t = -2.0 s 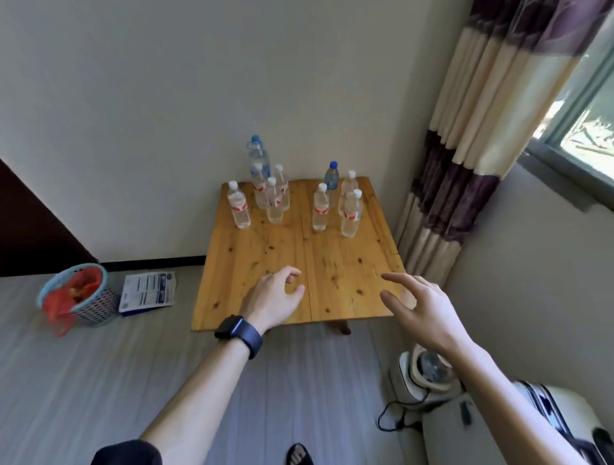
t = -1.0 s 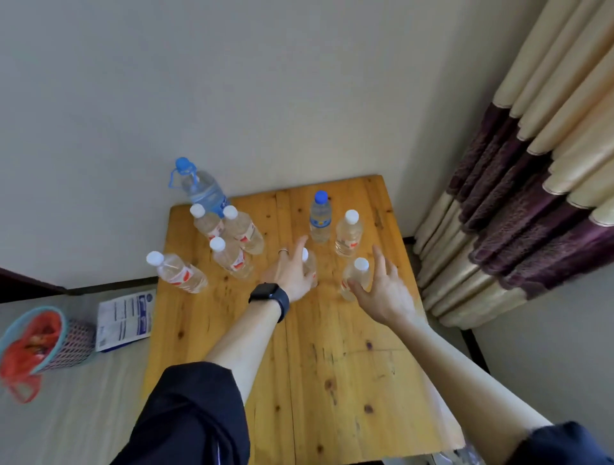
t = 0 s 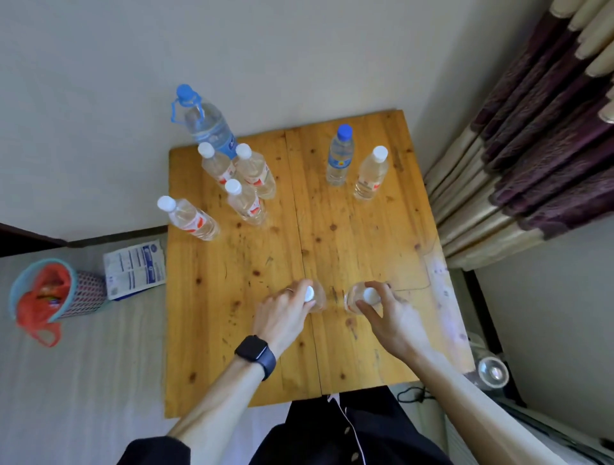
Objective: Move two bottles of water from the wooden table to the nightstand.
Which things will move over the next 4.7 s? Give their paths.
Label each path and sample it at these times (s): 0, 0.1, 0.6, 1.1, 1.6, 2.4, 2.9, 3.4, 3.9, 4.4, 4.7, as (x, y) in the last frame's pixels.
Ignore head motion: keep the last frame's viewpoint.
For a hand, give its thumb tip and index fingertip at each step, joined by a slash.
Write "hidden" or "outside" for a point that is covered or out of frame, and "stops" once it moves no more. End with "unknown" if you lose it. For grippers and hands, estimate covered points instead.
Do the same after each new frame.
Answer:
white-capped water bottle with red label: (314, 296) (316, 295) (319, 301) (334, 308) outside hidden hidden hidden hidden hidden hidden
white-capped water bottle with red label: (362, 297) (362, 296) (365, 299) (404, 374) outside hidden hidden hidden hidden hidden hidden
left hand: (313, 299)/(308, 284) (317, 302)/(314, 286) (339, 307)/(319, 282) (351, 327)/(337, 298) outside unknown
right hand: (362, 299)/(368, 286) (359, 298)/(368, 285) (343, 301)/(366, 284) (394, 371)/(420, 371) outside unknown

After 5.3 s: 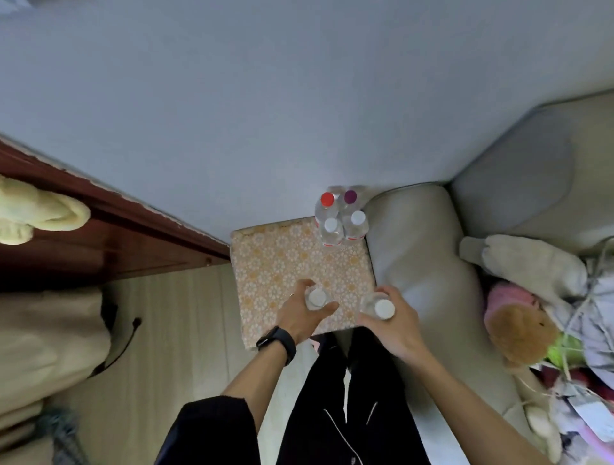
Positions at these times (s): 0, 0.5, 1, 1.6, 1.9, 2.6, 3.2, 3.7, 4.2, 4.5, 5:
white-capped water bottle with red label: (316, 297) (319, 284) (319, 287) (336, 252) (335, 252) (338, 252) (339, 254) (339, 254) (339, 254) (339, 254) hidden
white-capped water bottle with red label: (376, 306) (364, 286) (366, 288) (363, 241) (360, 243) (363, 244) (364, 246) (364, 246) (364, 246) (364, 246) hidden
left hand: (338, 301)/(315, 283) (335, 291)/(320, 271) (332, 293)/(309, 279) (350, 259)/(326, 246) (347, 262)/(320, 241) (351, 257)/(331, 248) (344, 260)/(327, 244) (334, 178)/(325, 156) (188, 81)/(164, 26) outside unknown
right hand: (357, 317)/(372, 291) (349, 299)/(359, 274) (350, 297)/(374, 283) (348, 248)/(356, 242) (349, 252)/(357, 236) (353, 251)/(361, 234) (359, 262)/(365, 235) (377, 186)/(363, 181) (336, 54)/(315, 27) (34, 241)/(3, 223) unknown

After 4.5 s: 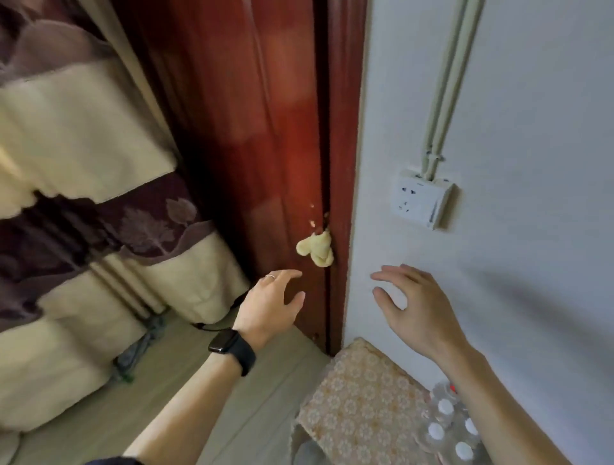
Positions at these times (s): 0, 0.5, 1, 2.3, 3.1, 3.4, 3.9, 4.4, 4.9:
left hand: (303, 291)/(301, 270) outside unknown
right hand: (377, 289)/(370, 276) outside unknown

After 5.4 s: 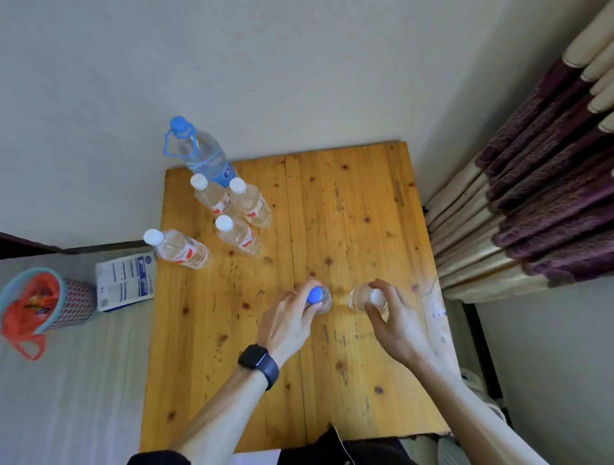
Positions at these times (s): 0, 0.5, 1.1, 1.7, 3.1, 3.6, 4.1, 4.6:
small blue-capped water bottle: (319, 298) (327, 304) (339, 332) outside hidden hidden hidden hidden
white-capped water bottle with red label: (366, 299) (369, 297) (419, 392) outside hidden hidden hidden hidden
left hand: (318, 301)/(319, 281) (347, 304)/(328, 277) (357, 346)/(344, 332) outside unknown
right hand: (368, 306)/(372, 286) (349, 303)/(372, 284) (405, 401)/(435, 392) outside unknown

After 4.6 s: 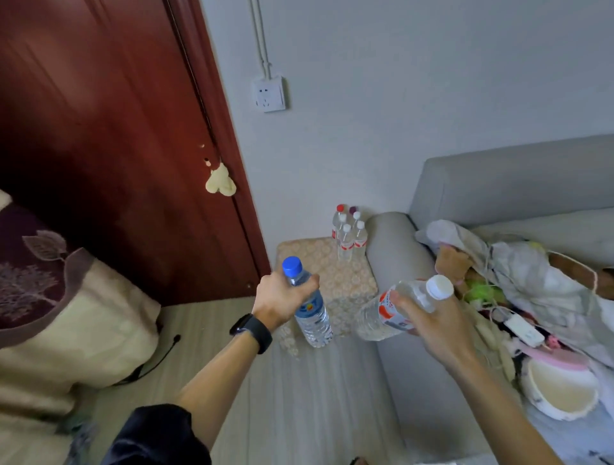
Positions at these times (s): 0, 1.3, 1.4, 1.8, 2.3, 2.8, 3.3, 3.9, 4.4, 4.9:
small blue-capped water bottle: (308, 303) (331, 239) (335, 243) (341, 251) (341, 258) (348, 246) (350, 249) (350, 250) (350, 250) hidden
white-capped water bottle with red label: (402, 309) (366, 231) (367, 235) (365, 251) (367, 255) (366, 242) (364, 242) (364, 243) (364, 243) hidden
left hand: (315, 276)/(298, 291) (342, 233)/(332, 236) (345, 237)/(335, 240) (352, 249)/(341, 246) (349, 257)/(336, 254) (357, 245)/(343, 245) (354, 249)/(345, 246) (354, 234)/(345, 231) (331, 145)/(326, 141) (245, 83)/(236, 73)
right hand: (396, 294)/(401, 298) (357, 235)/(367, 229) (358, 238)/(367, 232) (357, 252)/(364, 247) (359, 254)/(367, 256) (360, 244)/(366, 243) (357, 243)/(364, 240) (371, 238)/(365, 231) (346, 146)/(342, 137) (282, 65)/(274, 57)

